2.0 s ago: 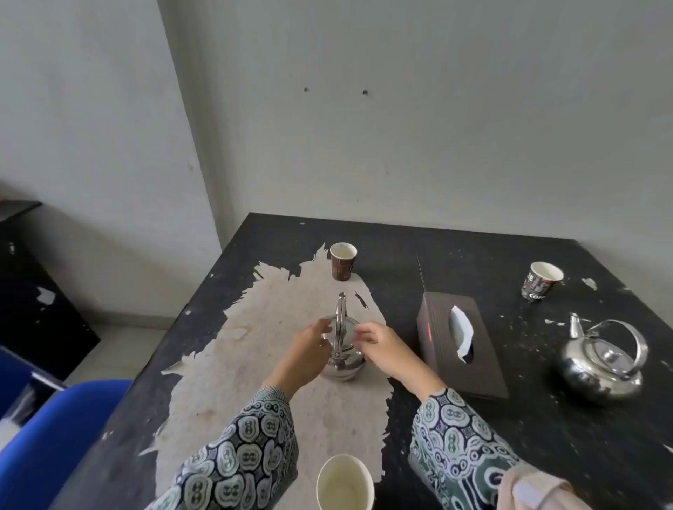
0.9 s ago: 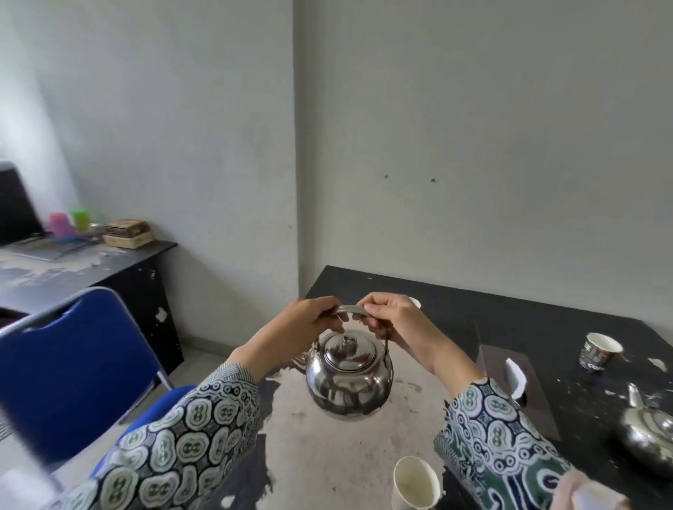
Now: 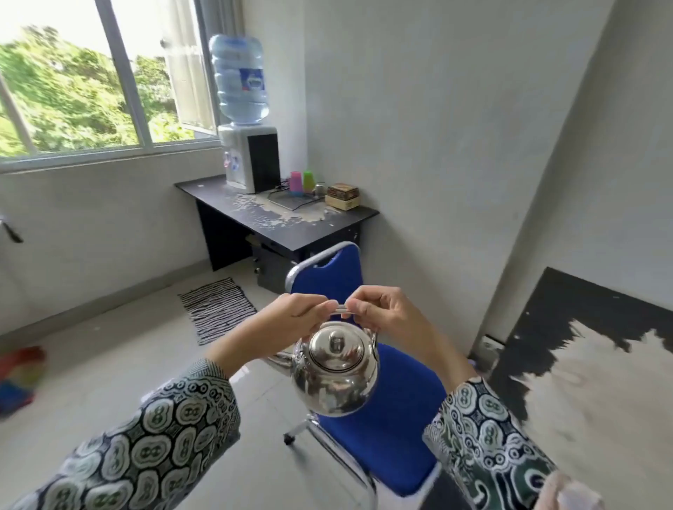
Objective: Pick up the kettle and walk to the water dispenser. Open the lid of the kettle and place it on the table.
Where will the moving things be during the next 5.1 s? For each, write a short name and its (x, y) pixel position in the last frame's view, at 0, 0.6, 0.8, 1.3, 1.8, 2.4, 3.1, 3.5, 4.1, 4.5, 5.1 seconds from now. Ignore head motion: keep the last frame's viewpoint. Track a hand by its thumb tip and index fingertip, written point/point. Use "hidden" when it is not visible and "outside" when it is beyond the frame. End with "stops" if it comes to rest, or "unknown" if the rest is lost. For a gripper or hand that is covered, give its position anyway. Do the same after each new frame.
small steel kettle: (335, 373) (186, 274) (172, 247) (171, 204) (165, 180) (187, 174) (204, 174) (206, 173) (208, 178) stops
round steel kettle lid: (336, 346) (187, 260) (173, 234) (172, 195) (167, 174) (189, 170) (207, 172) (210, 172) (213, 177) stops
left hand: (336, 304)/(317, 330) (185, 226)/(176, 249) (172, 206)/(167, 223) (168, 174)/(165, 188) (166, 161)/(165, 171) (190, 160)/(188, 167) (209, 165)/(205, 169) (204, 174)/(204, 175) (209, 178)/(219, 171) stops
right hand: (345, 304)/(345, 320) (191, 231)/(194, 241) (176, 218)/(179, 217) (171, 181)/(172, 181) (171, 165)/(169, 166) (193, 165)/(192, 165) (210, 170)/(209, 168) (205, 178)/(203, 174) (210, 177)/(216, 176) stops

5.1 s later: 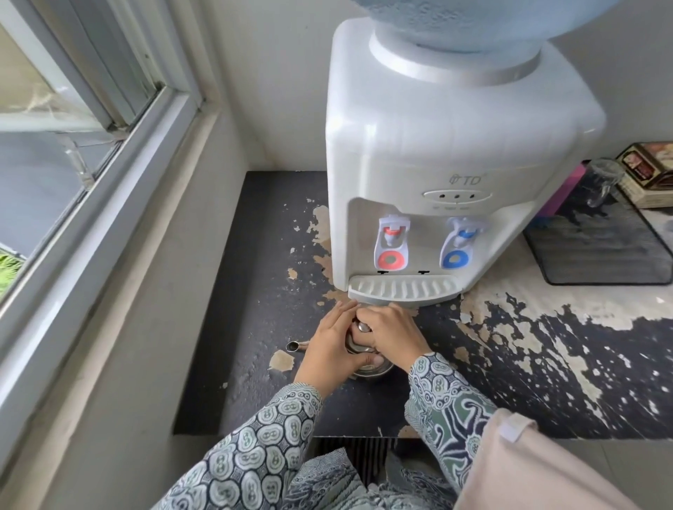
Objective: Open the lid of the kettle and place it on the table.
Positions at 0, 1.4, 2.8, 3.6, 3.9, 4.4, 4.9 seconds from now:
round steel kettle lid: (363, 333) (362, 331) (354, 328) (355, 327) (358, 322) (354, 308) (360, 304)
left hand: (383, 358)/(358, 299) (381, 358)/(363, 301) (378, 358)/(353, 306) (377, 360)/(350, 301) (380, 357)/(361, 299) (381, 336)/(366, 291) (383, 335)/(363, 292)
right hand: (358, 327)/(363, 327) (351, 318)/(366, 331) (338, 333)/(359, 320) (344, 316)/(366, 323) (347, 316)/(371, 320) (336, 298)/(360, 287) (360, 286)/(370, 303)

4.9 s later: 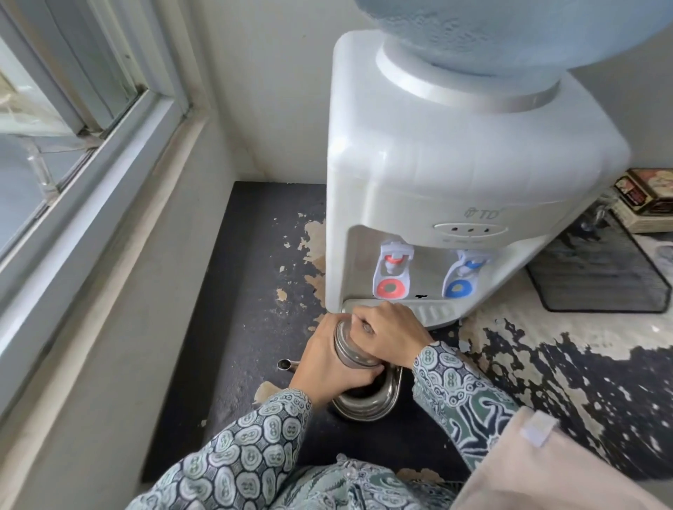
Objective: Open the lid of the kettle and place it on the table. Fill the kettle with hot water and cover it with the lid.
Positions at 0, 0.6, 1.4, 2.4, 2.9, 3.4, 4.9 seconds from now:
small steel kettle: (365, 392) (365, 392) (365, 392) (396, 339) (391, 332) (388, 330) (395, 323)
round steel kettle lid: (359, 340) (420, 339) (419, 386) (427, 387) stops
perforated steel tea strainer: hidden (364, 363) (361, 374) (390, 322) (385, 316) hidden (388, 308)
left hand: (381, 371)/(361, 323) (392, 394)/(377, 334) (375, 408)/(370, 330) (403, 382)/(365, 289) (402, 368)/(350, 278) (403, 359)/(347, 271) (405, 359)/(347, 269)
right hand: (357, 315)/(367, 334) (424, 306)/(406, 339) (411, 361)/(413, 348) (419, 293)/(403, 297) (408, 295)/(399, 283) (398, 305)/(410, 317) (393, 329)/(404, 323)

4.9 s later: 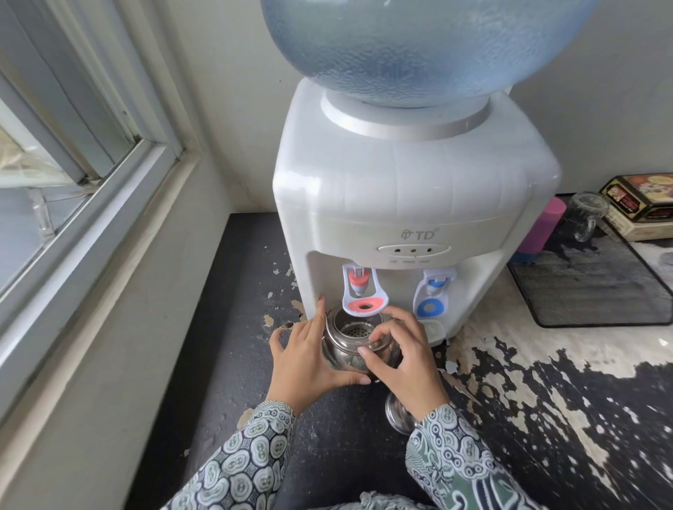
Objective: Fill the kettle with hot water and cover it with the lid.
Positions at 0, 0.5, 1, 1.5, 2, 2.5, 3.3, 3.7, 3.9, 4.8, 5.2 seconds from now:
small steel kettle: (359, 345) (358, 344) (358, 344) (358, 343) (361, 346) (361, 346) (358, 347) (358, 346) (357, 345) (341, 404) (344, 410)
perforated steel tea strainer: (357, 330) (357, 329) (358, 330) (358, 330) (359, 329) (360, 329) (357, 331) (359, 331) (358, 332) (340, 396) (343, 400)
left hand: (374, 382)/(319, 293) (375, 381)/(320, 293) (375, 382)/(322, 293) (375, 383)/(321, 293) (377, 384)/(321, 294) (377, 381)/(323, 293) (375, 383)/(321, 293) (375, 383)/(321, 293) (377, 385)/(326, 295) (350, 467)/(312, 379) (351, 470)/(314, 374)
right hand: (363, 351)/(374, 344) (363, 352)/(374, 345) (364, 352)/(373, 346) (366, 352)/(375, 347) (392, 323)/(386, 331) (382, 296)/(396, 322) (376, 314)/(388, 335) (375, 319)/(380, 328) (372, 333)/(379, 309) (361, 409)/(370, 366) (408, 416)/(408, 394)

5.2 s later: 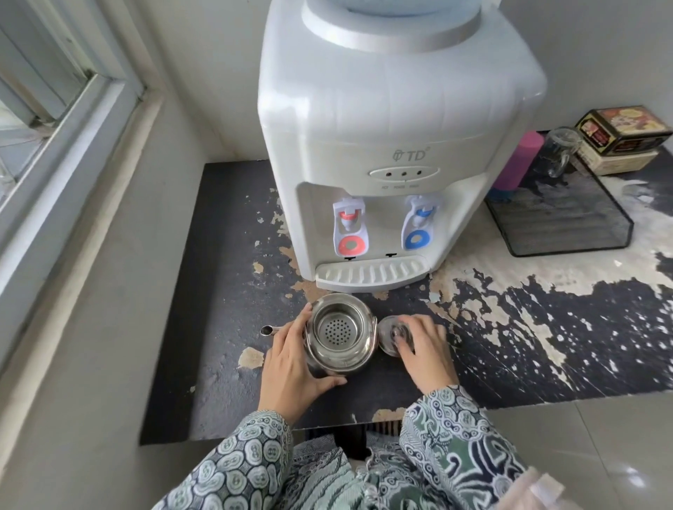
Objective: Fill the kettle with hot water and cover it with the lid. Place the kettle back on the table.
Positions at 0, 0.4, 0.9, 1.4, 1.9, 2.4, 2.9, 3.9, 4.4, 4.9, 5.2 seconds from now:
small steel kettle: (340, 336) (341, 335) (333, 341) (333, 341) (334, 342) (334, 339) (335, 345) outside hidden hidden hidden
round steel kettle lid: (394, 335) (399, 330) (337, 321) (332, 321) (328, 320) (329, 325) (334, 329) outside hidden hidden hidden
left hand: (349, 386)/(309, 308) (348, 385)/(309, 309) (348, 388)/(310, 309) (349, 394)/(317, 324) (340, 392)/(315, 326) (347, 370)/(314, 313) (330, 326)/(324, 321) outside unknown
right hand: (397, 340)/(396, 322) (401, 333)/(402, 322) (348, 332)/(340, 313) (339, 334)/(335, 313) (332, 333)/(328, 310) (326, 364)/(329, 311) (347, 326)/(342, 317) outside unknown

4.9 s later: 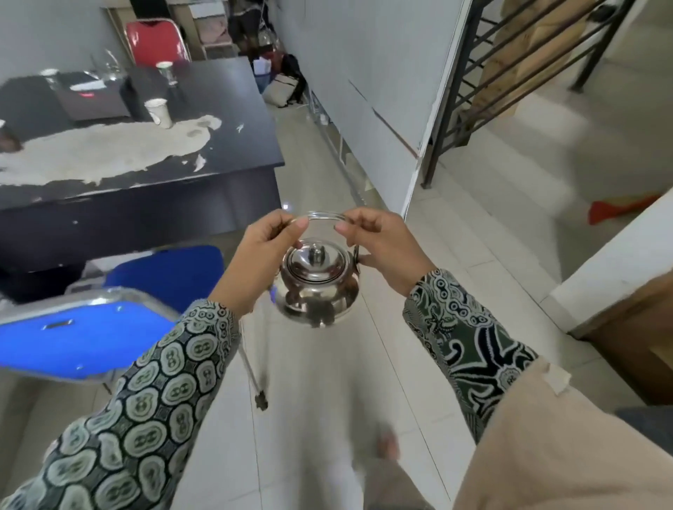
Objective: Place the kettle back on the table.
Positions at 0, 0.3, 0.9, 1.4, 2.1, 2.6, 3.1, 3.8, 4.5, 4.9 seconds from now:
small steel kettle: (316, 284) (326, 174) (298, 87) (245, 59) (192, 57) (144, 29) (110, 34) (115, 104) (88, 106) (97, 90)
round steel kettle lid: (317, 260) (326, 155) (295, 75) (241, 53) (181, 54) (131, 25) (99, 32) (107, 105) (82, 106) (90, 87)
left hand: (305, 219)/(308, 234) (317, 120)/(317, 132) (282, 52)/(283, 60) (226, 37)/(230, 46) (149, 23)/(164, 42) (135, 23)/(107, 7) (122, 51)/(80, 28) (119, 117)/(91, 105) (104, 119)/(67, 109) (100, 92)/(75, 87)
right hand: (335, 227)/(333, 230) (337, 127)/(339, 129) (296, 56)/(298, 56) (240, 40)/(244, 45) (182, 40)/(178, 37) (134, 9)/(130, 4) (95, 13)/(94, 9) (105, 95)/(104, 96) (106, 105)/(98, 113) (117, 76)/(117, 85)

